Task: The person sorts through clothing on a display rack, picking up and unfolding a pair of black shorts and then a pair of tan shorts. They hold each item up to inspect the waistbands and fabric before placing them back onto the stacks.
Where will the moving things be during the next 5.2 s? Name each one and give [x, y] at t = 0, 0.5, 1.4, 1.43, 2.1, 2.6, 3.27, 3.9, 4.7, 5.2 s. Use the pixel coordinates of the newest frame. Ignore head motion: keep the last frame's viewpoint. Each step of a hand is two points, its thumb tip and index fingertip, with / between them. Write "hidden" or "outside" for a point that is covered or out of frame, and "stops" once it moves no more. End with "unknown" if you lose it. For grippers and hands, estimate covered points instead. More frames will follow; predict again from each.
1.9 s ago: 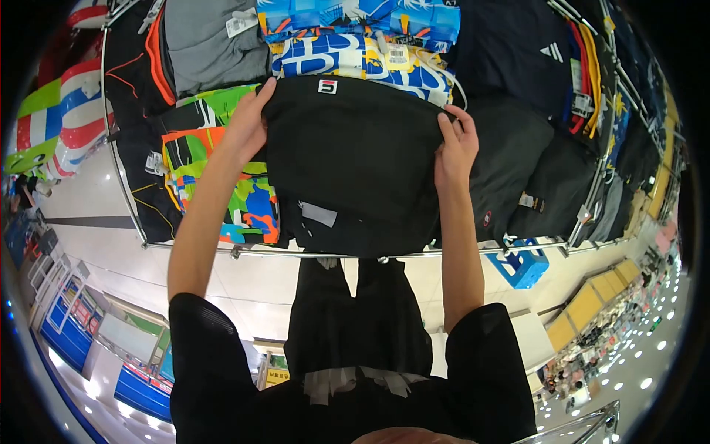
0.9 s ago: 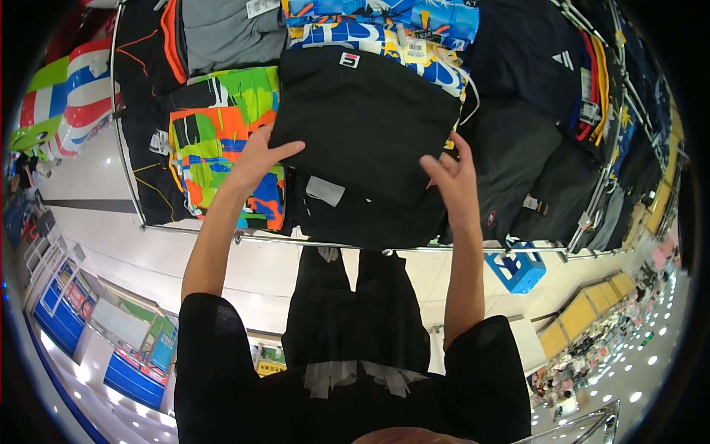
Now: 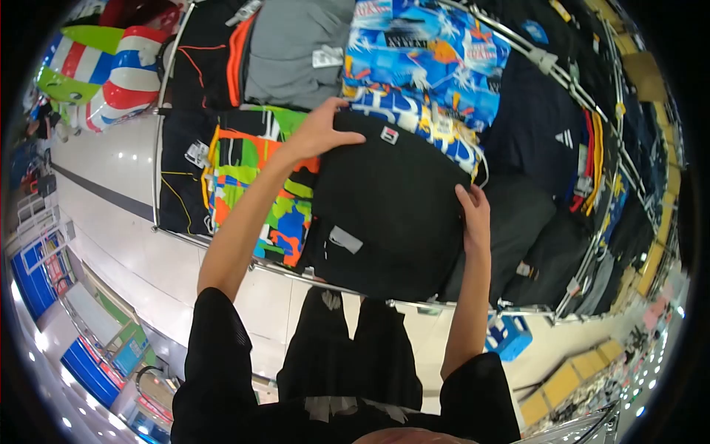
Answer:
black shorts with square logo: [390, 186] [392, 188] [343, 71] [344, 69] [291, 52] [296, 49] stops
left hand: [362, 137]/[345, 106] [347, 125]/[343, 116] [270, 182]/[269, 164] [276, 182]/[275, 165] [242, 103]/[238, 101] [236, 83]/[229, 71] [288, 108]/[309, 59] [288, 106]/[310, 49] [294, 62]/[300, 29] [307, 40]/[308, 6]
right hand: [458, 186]/[463, 182] [459, 185]/[460, 176] outside outside outside outside [329, 37]/[344, 20] [340, 111]/[341, 108] [297, 75]/[310, 45] [288, 217]/[300, 183]

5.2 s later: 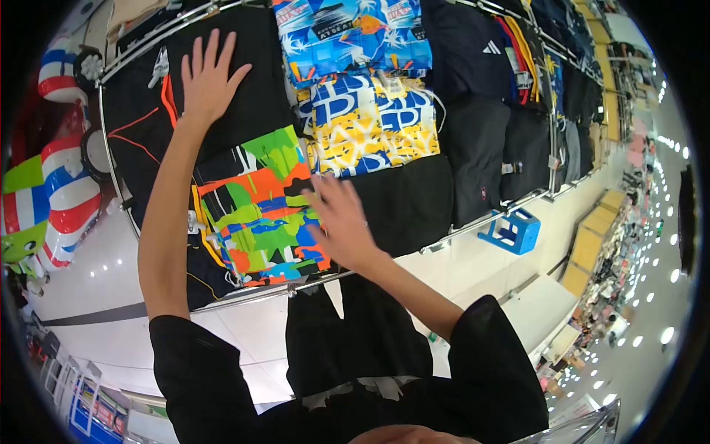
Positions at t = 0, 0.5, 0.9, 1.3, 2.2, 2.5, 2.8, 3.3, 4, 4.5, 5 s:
navy shorts with yellow trim: [200, 272] [200, 272] [200, 272] [200, 272] [200, 272] [200, 272] [200, 272] [200, 272] [174, 254] [160, 265] [167, 262]
left hand: [243, 65]/[231, 32] [363, 179]/[357, 167] [383, 159]/[400, 132] [372, 186]/[389, 159] [238, 348]/[219, 334] [217, 350]/[206, 339] [205, 337]/[197, 319] [163, 243]/[173, 231] [162, 229]/[172, 222] [132, 237]/[139, 238] [159, 219]/[166, 220]
right hand: [313, 228]/[310, 193] [416, 155]/[424, 159] [391, 120]/[416, 99] [425, 172]/[452, 142] [348, 257]/[369, 238] [258, 320]/[267, 306] [221, 314]/[230, 294] [191, 266]/[215, 250] [198, 278]/[207, 273] [183, 301]/[188, 293] [196, 300]/[200, 293]

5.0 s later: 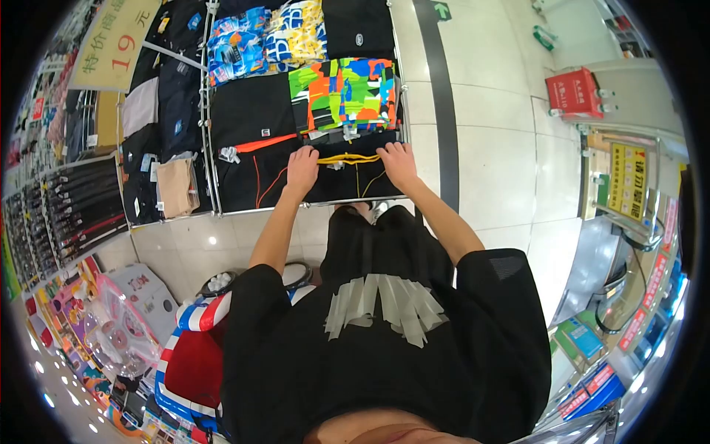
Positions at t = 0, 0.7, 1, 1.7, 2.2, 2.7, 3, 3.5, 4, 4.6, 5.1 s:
navy shorts with yellow trim: [353, 175] [354, 173] [354, 186] [356, 242] [364, 220] [352, 169] [354, 166] [352, 157] [346, 165] [349, 165] [350, 159]
left hand: [317, 165]/[316, 154] [330, 165]/[326, 148] [326, 195]/[325, 182] [311, 262]/[319, 253] [317, 242]/[313, 229] [313, 145]/[301, 135] [316, 153]/[308, 151] [304, 159]/[304, 151] [298, 190]/[307, 184] [314, 180]/[312, 176] [310, 175]/[308, 163]
right hand: [386, 159]/[381, 152] [377, 155]/[373, 138] [386, 179]/[384, 174] [404, 260]/[399, 255] [415, 230]/[417, 219] [392, 142]/[401, 136] [384, 150]/[399, 146] [394, 153]/[398, 147] [395, 183]/[391, 173] [382, 172]/[398, 172] [396, 158]/[405, 155]

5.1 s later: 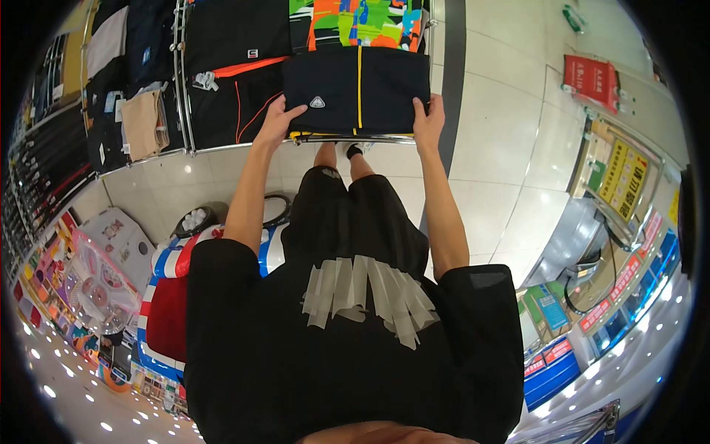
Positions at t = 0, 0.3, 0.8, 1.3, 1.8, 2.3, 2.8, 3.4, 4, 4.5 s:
left hand: [306, 106]/[304, 91] [311, 108]/[313, 97] [309, 134]/[306, 117] [305, 118]/[294, 97] [345, 99]/[331, 61] [348, 108]/[347, 63] [345, 118]/[346, 74] [331, 140]/[322, 132] [326, 137]/[315, 130] [228, 96]/[223, 76]
right hand: [415, 99]/[424, 97] [411, 106]/[421, 103] [414, 114]/[422, 106] [411, 113]/[425, 97] [390, 119]/[398, 94] [383, 108]/[389, 88] [377, 98]/[384, 73] [390, 121]/[398, 121] [391, 87]/[401, 83] [274, 84]/[286, 66]

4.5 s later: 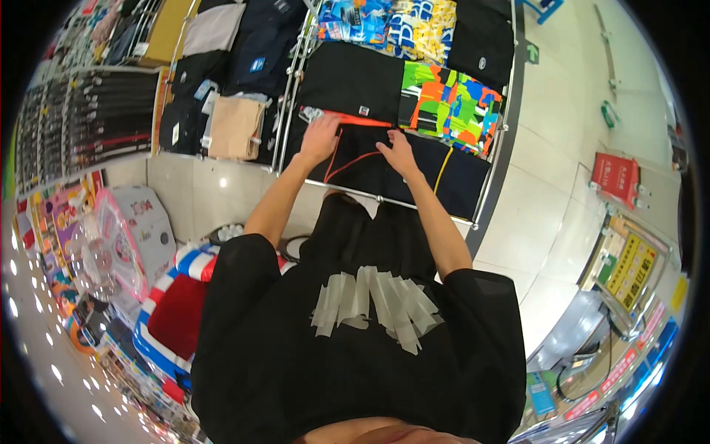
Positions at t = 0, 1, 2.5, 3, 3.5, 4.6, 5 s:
black shorts with orange trim: [342, 153] [333, 155] [326, 195] [321, 132] [339, 140] stops
left hand: [337, 140]/[339, 121] [320, 140]/[330, 125] [286, 194]/[295, 175] [273, 135]/[284, 124] [287, 175]/[290, 161] [292, 156]/[289, 155] [290, 156]/[286, 155]
right hand: [378, 145]/[389, 133] [365, 151]/[369, 145] [360, 209]/[357, 204] [369, 167]/[362, 153] [372, 192]/[375, 180] [379, 176]/[384, 177] [378, 177]/[387, 175]

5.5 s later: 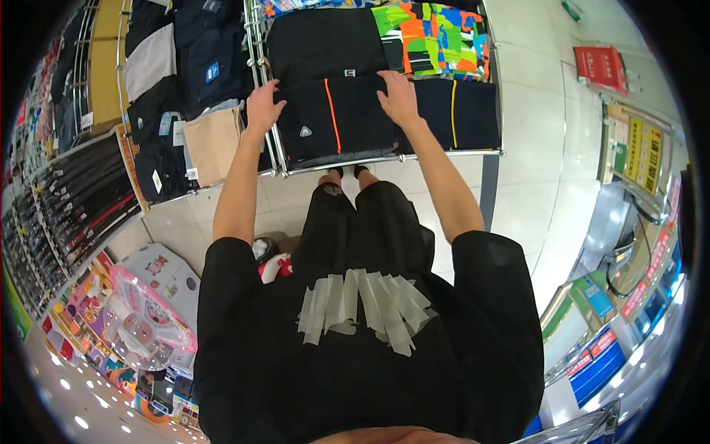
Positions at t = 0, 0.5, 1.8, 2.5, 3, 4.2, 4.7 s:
black shorts with orange trim: [335, 115] [332, 123] [335, 130] [334, 122] stops
left hand: [283, 102]/[277, 81] [285, 117]/[280, 109] [281, 112]/[275, 104] [291, 99]/[286, 86] [330, 118]/[319, 88] [319, 166]/[309, 153] [318, 162]/[305, 153]
right hand: [378, 93]/[380, 74] [387, 103]/[387, 98] [385, 96]/[389, 91] [385, 86]/[390, 73] [342, 108]/[338, 85] [356, 124]/[369, 102] [365, 154]/[373, 144]

